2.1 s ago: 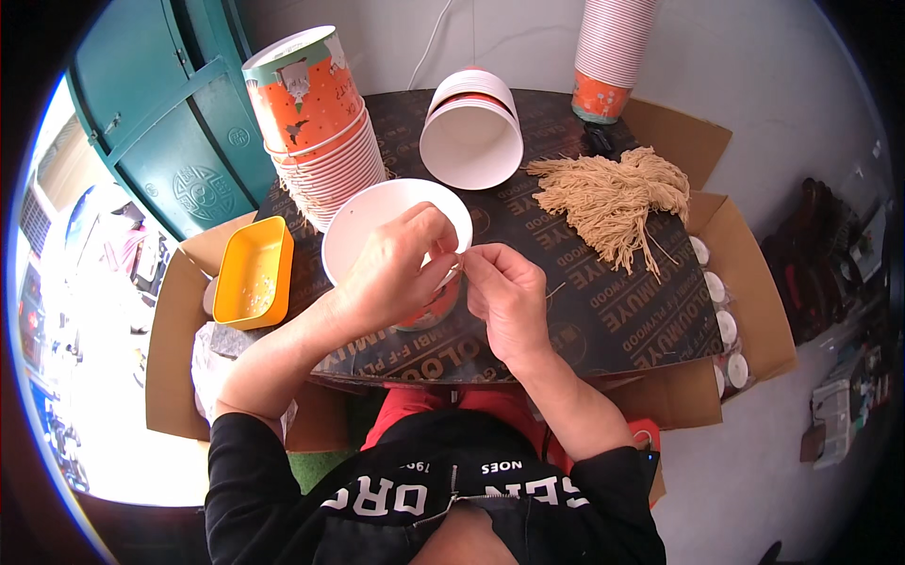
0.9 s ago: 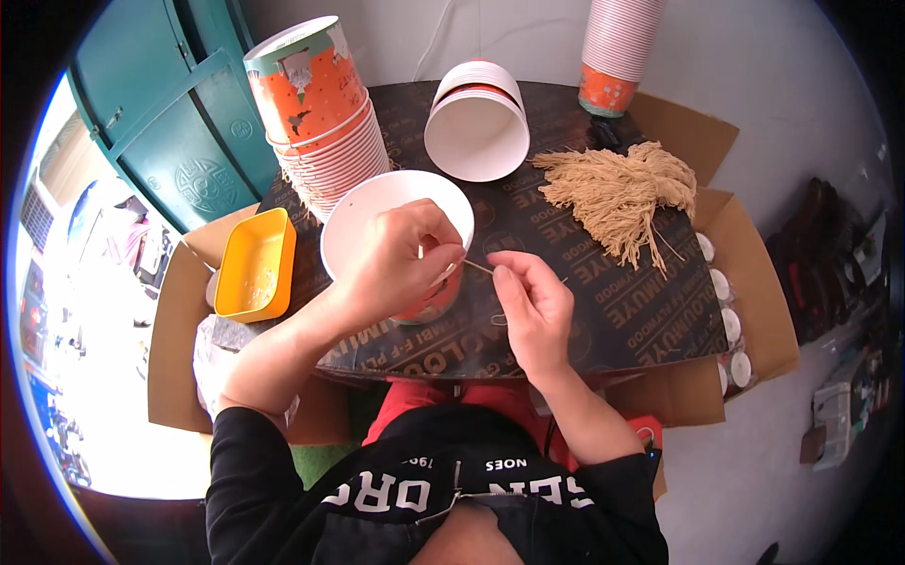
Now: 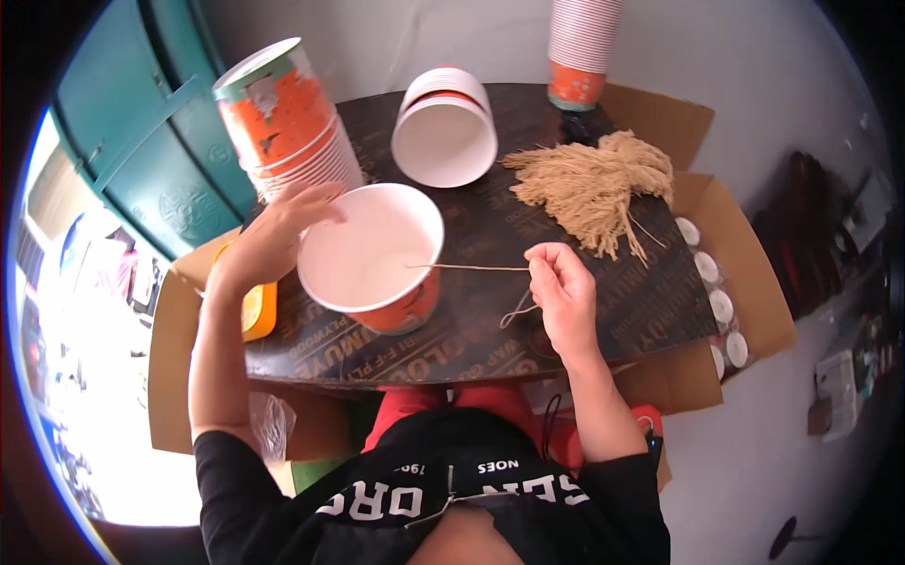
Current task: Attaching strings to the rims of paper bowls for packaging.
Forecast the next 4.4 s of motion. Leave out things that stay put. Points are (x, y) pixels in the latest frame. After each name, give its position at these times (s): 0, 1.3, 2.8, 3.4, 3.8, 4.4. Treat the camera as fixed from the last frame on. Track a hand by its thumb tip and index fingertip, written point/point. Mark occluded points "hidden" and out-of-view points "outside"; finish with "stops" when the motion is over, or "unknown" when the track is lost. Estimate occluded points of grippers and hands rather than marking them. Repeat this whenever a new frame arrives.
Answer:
orange and green paper bowl: (375, 257) (339, 263) (339, 260) (346, 262) (353, 291) (353, 265)
piece of tan twine: (516, 268) (431, 273) (404, 296) (392, 304) (391, 292) (400, 290)
left hand: (303, 237)/(333, 227) (445, 322)/(436, 312) (336, 276)/(346, 269) (382, 299)/(386, 296) (385, 282)/(385, 283) (378, 268)/(383, 275)
right hand: (529, 260)/(526, 264) (497, 313)/(443, 270) (398, 315)/(407, 322) (394, 306)/(402, 314) (397, 301)/(402, 299) (403, 295)/(408, 295)

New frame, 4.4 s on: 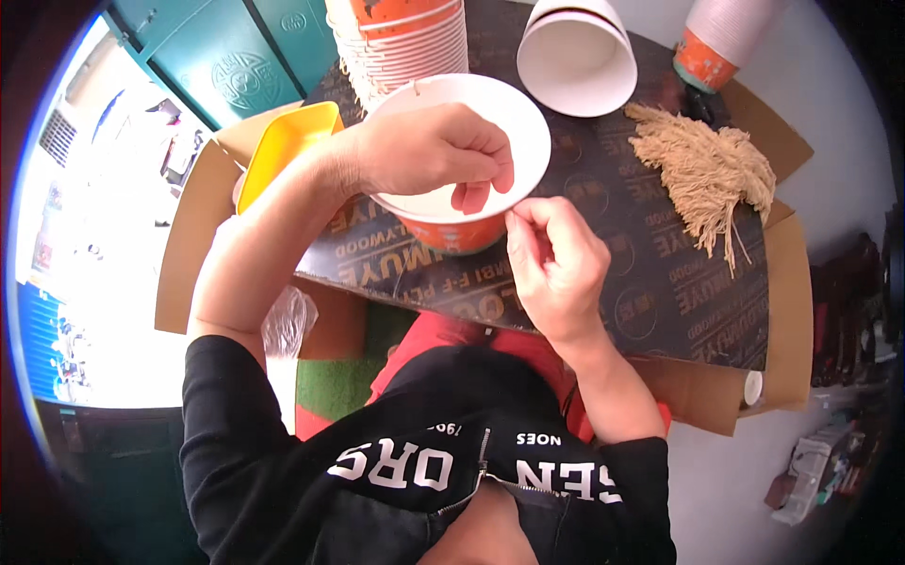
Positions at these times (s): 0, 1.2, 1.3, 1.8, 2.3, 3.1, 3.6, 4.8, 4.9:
orange and green paper bowl: (458, 162) (454, 158) (452, 157) (443, 155) (443, 157) (442, 171) (456, 171) (474, 152) (479, 152)
piece of tan twine: (511, 210) (512, 217) (520, 209) (542, 153) (547, 163) (547, 165) (558, 160) (567, 158) (570, 159)
left hand: (490, 176)/(489, 186) (482, 205)/(468, 211) (479, 196)/(468, 203) (473, 185)/(464, 187) (491, 186)/(489, 184) (467, 228)/(470, 226) (489, 211)/(502, 212) (530, 180)/(520, 186) (532, 172)/(521, 181)
right hand: (510, 217)/(520, 220) (514, 222)/(524, 216) (536, 210)/(543, 201) (541, 136)/(531, 136) (540, 147)/(530, 147) (539, 151)/(530, 150) (554, 146)/(545, 145) (562, 151)/(556, 145) (564, 154)/(558, 147)

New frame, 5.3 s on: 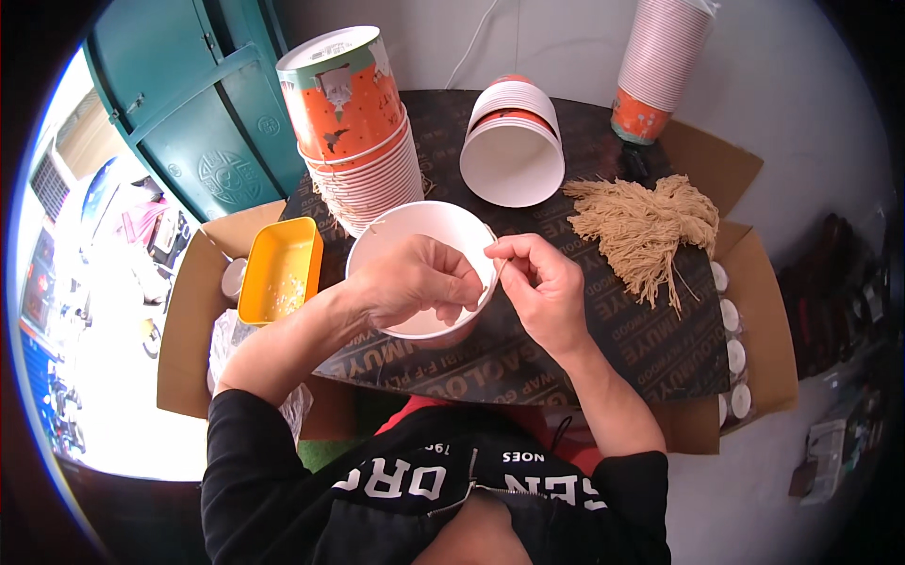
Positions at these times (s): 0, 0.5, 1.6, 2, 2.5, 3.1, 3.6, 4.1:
piece of tan twine: (502, 266) (450, 227) (473, 244) (473, 244) (479, 259) (474, 299) (468, 300) (475, 301)
left hand: (471, 296)/(471, 299) (477, 296)/(475, 295) (474, 301)/(471, 292) (471, 286)/(465, 277) (474, 287)/(465, 278) (453, 290)/(450, 287) (451, 292)/(448, 295) (461, 279)/(455, 293)
right hand: (497, 265)/(494, 256) (471, 256)/(464, 245) (501, 280)/(493, 266) (491, 285)/(482, 267) (489, 285)/(485, 274) (506, 309)/(505, 307) (486, 310)/(482, 308) (496, 306)/(500, 299)

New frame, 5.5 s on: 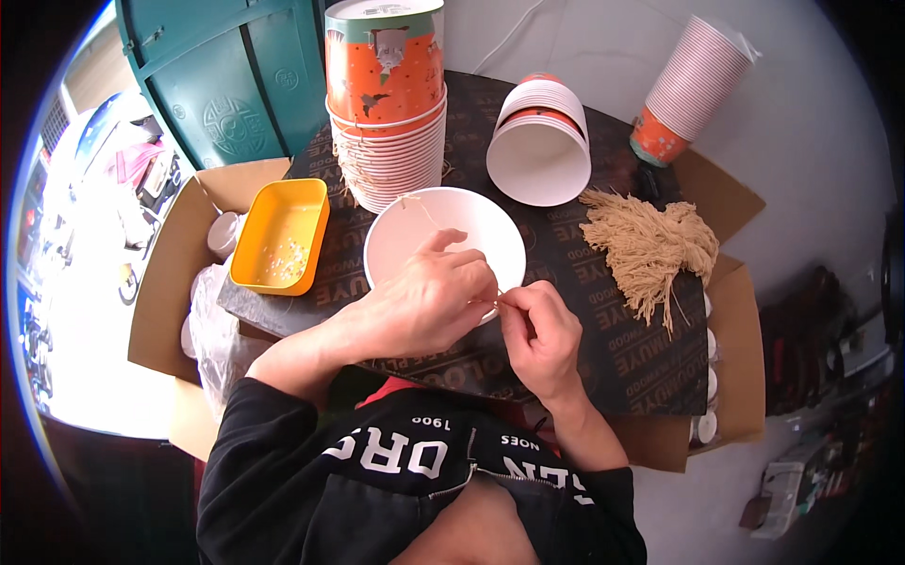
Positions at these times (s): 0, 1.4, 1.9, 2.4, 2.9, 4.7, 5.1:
orange and green paper bowl: (444, 258) (450, 256) (450, 258) (260, 145) outside (384, 61) (384, 61)
piece of tan twine: (493, 295) (522, 292) (517, 278) hidden hidden hidden hidden
orange and green paper bowl: (537, 158) (537, 158) (537, 158) (537, 158) (537, 158) (532, 168) (538, 208)
left hand: (483, 306)/(482, 300) (455, 301)/(453, 312) (388, 230)/(360, 221) (215, 88)/(208, 82) (437, 13)/(431, 15) (485, 151)/(481, 145) (460, 156)/(497, 144)
right hand: (504, 304)/(508, 297) (546, 303)/(545, 288) (555, 310)/(552, 295) (595, 299)/(584, 294) (584, 301)/(574, 298) (574, 185)/(582, 173) (599, 219)/(581, 224)

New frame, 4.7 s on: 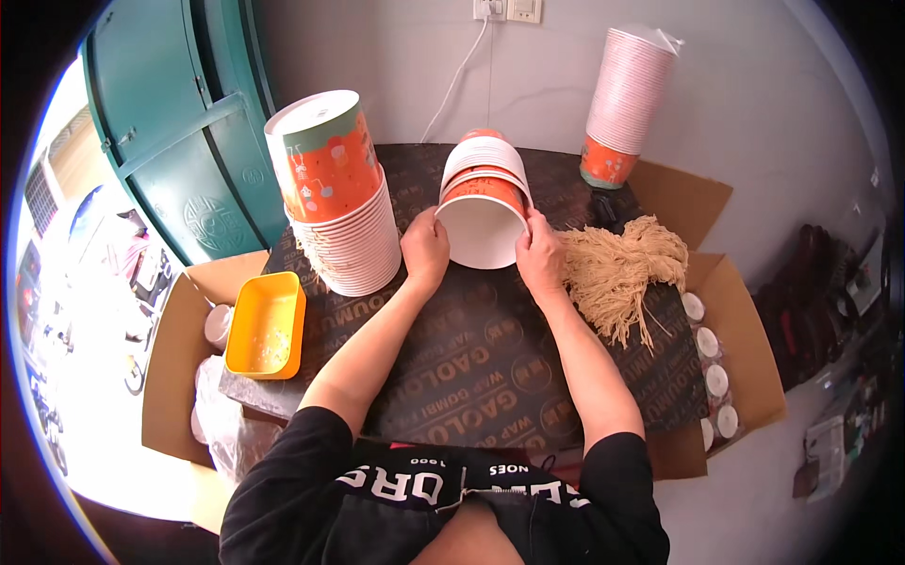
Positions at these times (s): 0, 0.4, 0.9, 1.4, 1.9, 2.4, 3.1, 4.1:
orange and green paper bowl: (482, 226) (483, 267) (460, 324) (464, 303) (437, 317) (455, 303) (486, 308) (437, 316)
left hand: (436, 219)/(432, 215) (399, 236)/(436, 215) (386, 257)/(440, 261) (439, 316)/(433, 286) (449, 343)/(446, 329) (449, 345)/(447, 332) (447, 346)/(441, 340) (227, 319)/(230, 297)
right hand: (526, 233)/(532, 219) (548, 262)/(532, 271) (532, 341)/(527, 300) (505, 334)/(506, 334) (477, 348)/(475, 328) (458, 361)/(463, 339) (460, 367)/(461, 351) (617, 322)/(613, 312)

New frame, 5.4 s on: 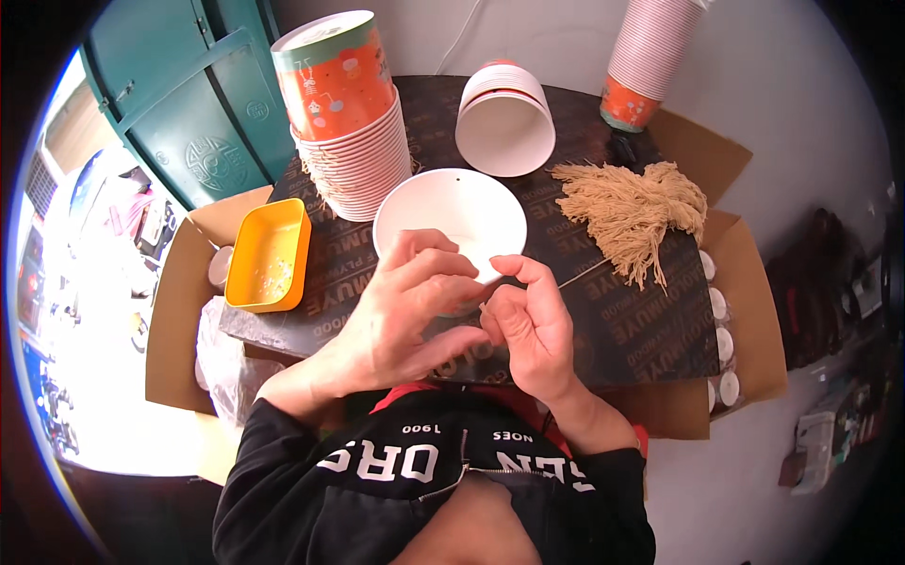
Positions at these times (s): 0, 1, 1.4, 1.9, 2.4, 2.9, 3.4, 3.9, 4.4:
orange and green paper bowl: (450, 236) (445, 237) (436, 242) stops
piece of tan twine: (566, 284) (551, 309) (561, 308) (560, 305) (556, 303) (545, 299) (500, 273) (498, 260) (491, 251)
left hand: (468, 329)/(478, 290) (422, 290)/(417, 288) (441, 285)/(432, 280) (431, 262)/(427, 258) (459, 286)/(465, 281) (467, 284)/(459, 287) (481, 284)/(480, 280) (483, 275)/(478, 278) (477, 270)/(473, 269)
right hand: (500, 302)/(491, 268) (491, 316)/(493, 320) (494, 313)/(500, 313) (488, 304)/(492, 304) (480, 297)/(487, 297) (479, 303)/(481, 301) (526, 274)/(515, 279) (520, 260)/(509, 252) (491, 278)/(497, 275)

